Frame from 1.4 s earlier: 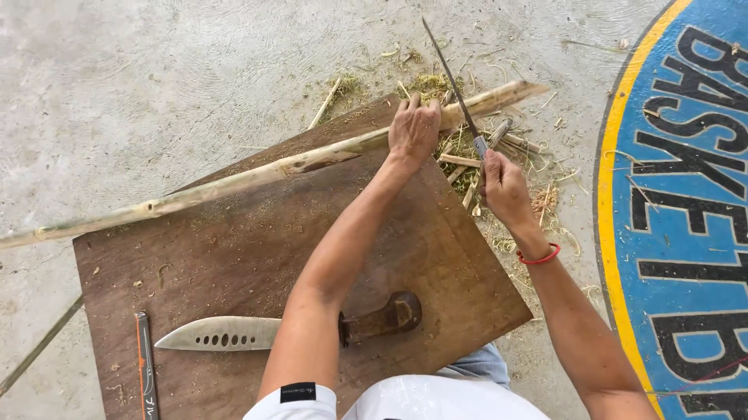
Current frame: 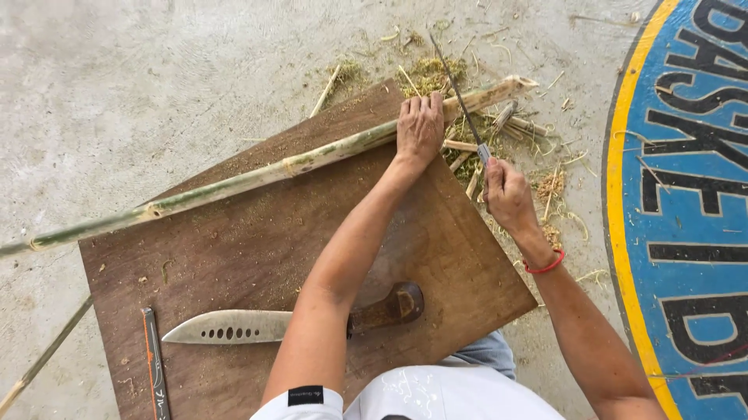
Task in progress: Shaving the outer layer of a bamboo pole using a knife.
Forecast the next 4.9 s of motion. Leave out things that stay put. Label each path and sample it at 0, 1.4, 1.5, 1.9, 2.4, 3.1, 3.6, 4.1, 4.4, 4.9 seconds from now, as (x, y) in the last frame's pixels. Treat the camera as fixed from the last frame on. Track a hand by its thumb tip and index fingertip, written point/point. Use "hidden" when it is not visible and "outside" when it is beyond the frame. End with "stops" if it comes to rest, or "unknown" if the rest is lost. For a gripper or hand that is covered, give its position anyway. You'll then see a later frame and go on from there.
thin hand saw with gray handle: (471, 125) (466, 123) (481, 158) (456, 98) (463, 105) (486, 166) (482, 157) (476, 139) (474, 129) (582, 158)
left hand: (437, 107)/(434, 101) (441, 104)/(441, 112) (436, 104)/(439, 121) (445, 102)/(441, 119) (445, 99)/(442, 118) (437, 96)/(436, 116) (442, 98)/(437, 117) (449, 106)/(445, 115) (450, 106)/(444, 124) (447, 99)/(443, 112)
right hand: (494, 164)/(485, 184) (478, 149)/(476, 163) (502, 199)/(500, 212) (470, 126)/(467, 142) (476, 139)/(472, 156) (506, 205)/(509, 221) (499, 194)/(502, 203) (493, 169)/(487, 188) (488, 158)/(484, 179) (589, 221)/(570, 252)

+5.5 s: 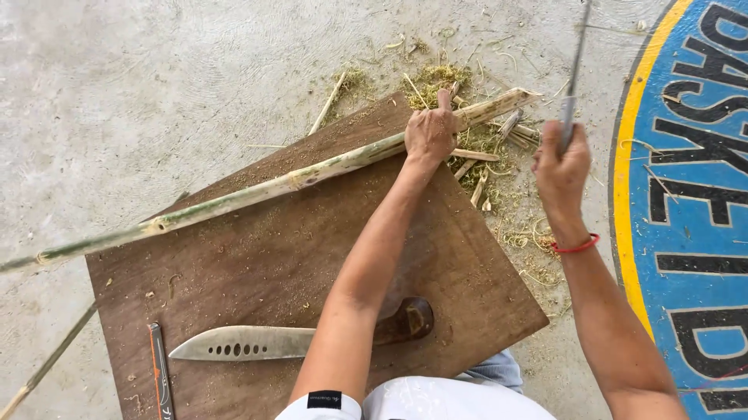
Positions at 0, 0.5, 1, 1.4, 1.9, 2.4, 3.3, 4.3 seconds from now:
thin hand saw with gray handle: (573, 84) (500, 61) (485, 61) (490, 64) (493, 64) (501, 115) (493, 167) (501, 177)
left hand: (442, 124)/(443, 98) (452, 125)/(435, 71) (452, 133)/(436, 71) (448, 125)/(437, 73) (462, 117)/(437, 70) (455, 122)/(447, 124) (444, 114)/(443, 115) (447, 106)/(440, 119)
right hand: (559, 124)/(552, 137) (473, 105)/(483, 107) (453, 106)/(474, 105) (464, 105)/(479, 110) (460, 114)/(477, 112) (519, 152)/(507, 180) (514, 208)/(511, 230) (522, 219)/(520, 235)

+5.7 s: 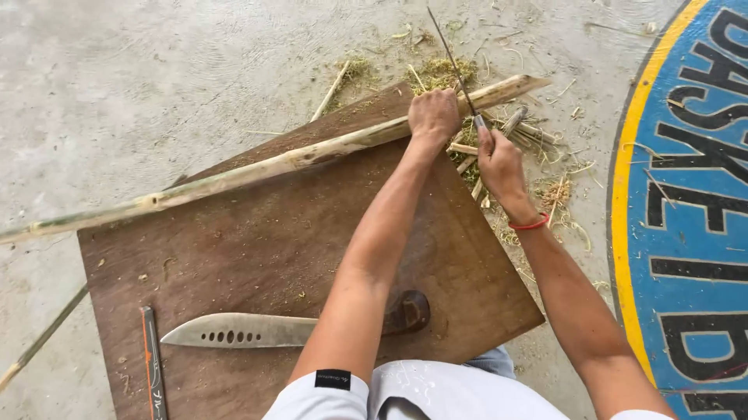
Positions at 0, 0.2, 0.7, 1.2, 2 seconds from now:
thin hand saw with gray handle: (470, 102) (494, 152) (484, 128) (478, 120) (489, 130)
left hand: (445, 98)/(444, 115) (448, 108)/(449, 113) (455, 98)/(448, 115) (454, 104)/(451, 113) (456, 110)/(456, 116)
right hand: (485, 134)/(483, 154) (512, 188)/(506, 211) (501, 158)/(503, 175) (492, 151)/(492, 171) (506, 168)/(498, 187)

